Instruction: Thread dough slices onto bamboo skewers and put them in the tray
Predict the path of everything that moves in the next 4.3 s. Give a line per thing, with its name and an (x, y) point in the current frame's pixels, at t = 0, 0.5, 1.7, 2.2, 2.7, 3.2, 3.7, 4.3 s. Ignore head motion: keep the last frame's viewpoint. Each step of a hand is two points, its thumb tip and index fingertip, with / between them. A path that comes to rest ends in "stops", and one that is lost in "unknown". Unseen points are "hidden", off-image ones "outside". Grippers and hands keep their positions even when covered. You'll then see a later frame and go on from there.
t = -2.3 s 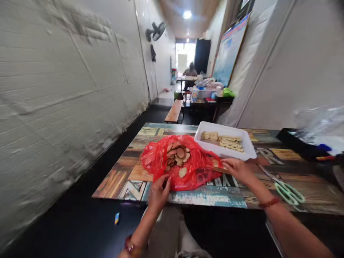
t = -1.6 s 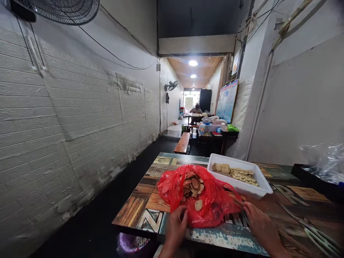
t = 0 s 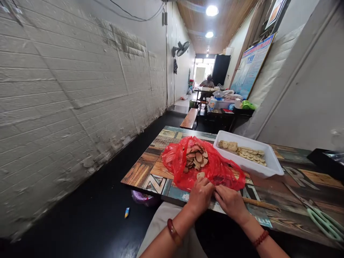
thin bamboo skewer: hidden (211, 188) (209, 183) (215, 176) (217, 184) (226, 200) (225, 184) (231, 185)
left hand: (214, 189)/(214, 193) (210, 187)/(210, 191) (186, 177)/(186, 186) (185, 178)/(187, 185) (189, 181)/(190, 189) (196, 176)/(196, 173) (184, 169)/(176, 159) (201, 163)/(199, 160)
right hand: (217, 193)/(215, 193) (215, 189)/(220, 193) (227, 187)/(231, 193) (245, 180)/(244, 170) (214, 186)/(206, 181) (209, 171)/(204, 172) (209, 163)/(206, 165) (215, 161)/(210, 159)

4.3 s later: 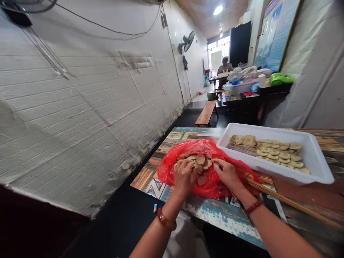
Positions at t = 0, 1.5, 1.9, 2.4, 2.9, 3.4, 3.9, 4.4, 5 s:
thin bamboo skewer: (235, 196) (228, 193) (230, 195) (232, 196) (221, 198) stops
pale oval dough slice: hidden (202, 171) (204, 170) (197, 166) stops
left hand: (195, 169)/(194, 165) (199, 167)/(200, 166) (201, 169)/(201, 170) (193, 166)/(192, 167) (193, 166)/(194, 164) (195, 167)/(194, 166) stops
right hand: (214, 165)/(209, 162) (205, 164)/(206, 170) (207, 165)/(211, 171) (211, 163)/(212, 169) (202, 175)/(198, 172) stops

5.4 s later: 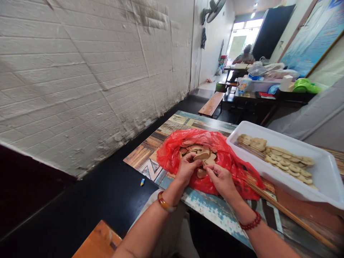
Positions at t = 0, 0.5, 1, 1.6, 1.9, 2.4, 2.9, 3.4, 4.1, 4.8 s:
thin bamboo skewer: (226, 196) (227, 198) (227, 202) (226, 201) (225, 202) (223, 199) (225, 201) (225, 200) (226, 203) (225, 204)

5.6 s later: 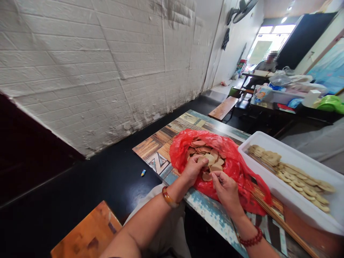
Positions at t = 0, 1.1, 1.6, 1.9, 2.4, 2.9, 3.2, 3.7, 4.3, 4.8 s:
thin bamboo skewer: (228, 211) (228, 211) (228, 211) (227, 212) (230, 209) (238, 207) (238, 207) (238, 207) (234, 205) (229, 205)
pale oval dough slice: (210, 160) (212, 161) (212, 163) (211, 164) (217, 165) (228, 159) (229, 159) (229, 159) (218, 161) (212, 164)
left hand: (209, 160)/(208, 162) (210, 160)/(208, 164) (211, 161)/(210, 164) (211, 161)/(211, 165) (214, 164)/(214, 166) (212, 157)/(211, 157) (213, 155)/(210, 154) (214, 152)/(213, 154) (208, 155)/(205, 151) (206, 155)/(203, 152)
right hand: (213, 174)/(210, 178) (213, 174)/(211, 178) (213, 173)/(210, 178) (213, 174)/(210, 179) (215, 172)/(212, 176) (231, 167)/(226, 172) (232, 166)/(226, 170) (231, 166)/(226, 170) (221, 170)/(217, 173) (216, 171)/(213, 176)

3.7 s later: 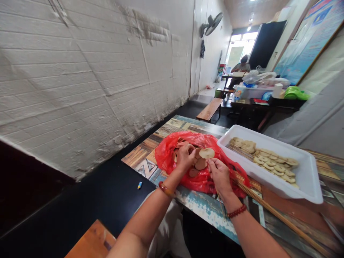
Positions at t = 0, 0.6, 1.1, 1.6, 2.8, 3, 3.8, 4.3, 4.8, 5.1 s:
thin bamboo skewer: (218, 194) (213, 193) (210, 194) (209, 194) stops
pale oval dough slice: (207, 153) (198, 157) (194, 161) (193, 162) stops
left hand: (195, 150)/(195, 152) (189, 153)/(188, 151) (188, 154)/(187, 152) (188, 155)/(186, 154) (186, 154)/(184, 151) (186, 155)/(185, 151) (188, 156)/(187, 154) stops
right hand: (209, 159)/(207, 164) (201, 164)/(199, 168) (197, 166)/(196, 171) (195, 168)/(196, 173) stops

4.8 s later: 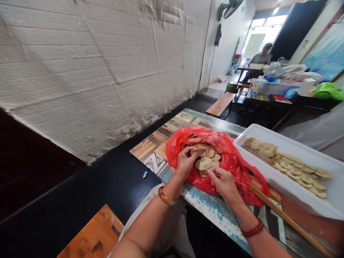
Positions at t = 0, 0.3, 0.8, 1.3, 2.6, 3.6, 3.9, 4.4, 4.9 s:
right hand: (207, 171)/(206, 176) (207, 170)/(206, 175) (207, 170)/(207, 176) (207, 171)/(206, 176) (210, 170)/(209, 175) (208, 171)/(203, 169) (207, 171)/(203, 169) (206, 170)/(204, 172) (207, 169)/(205, 173)

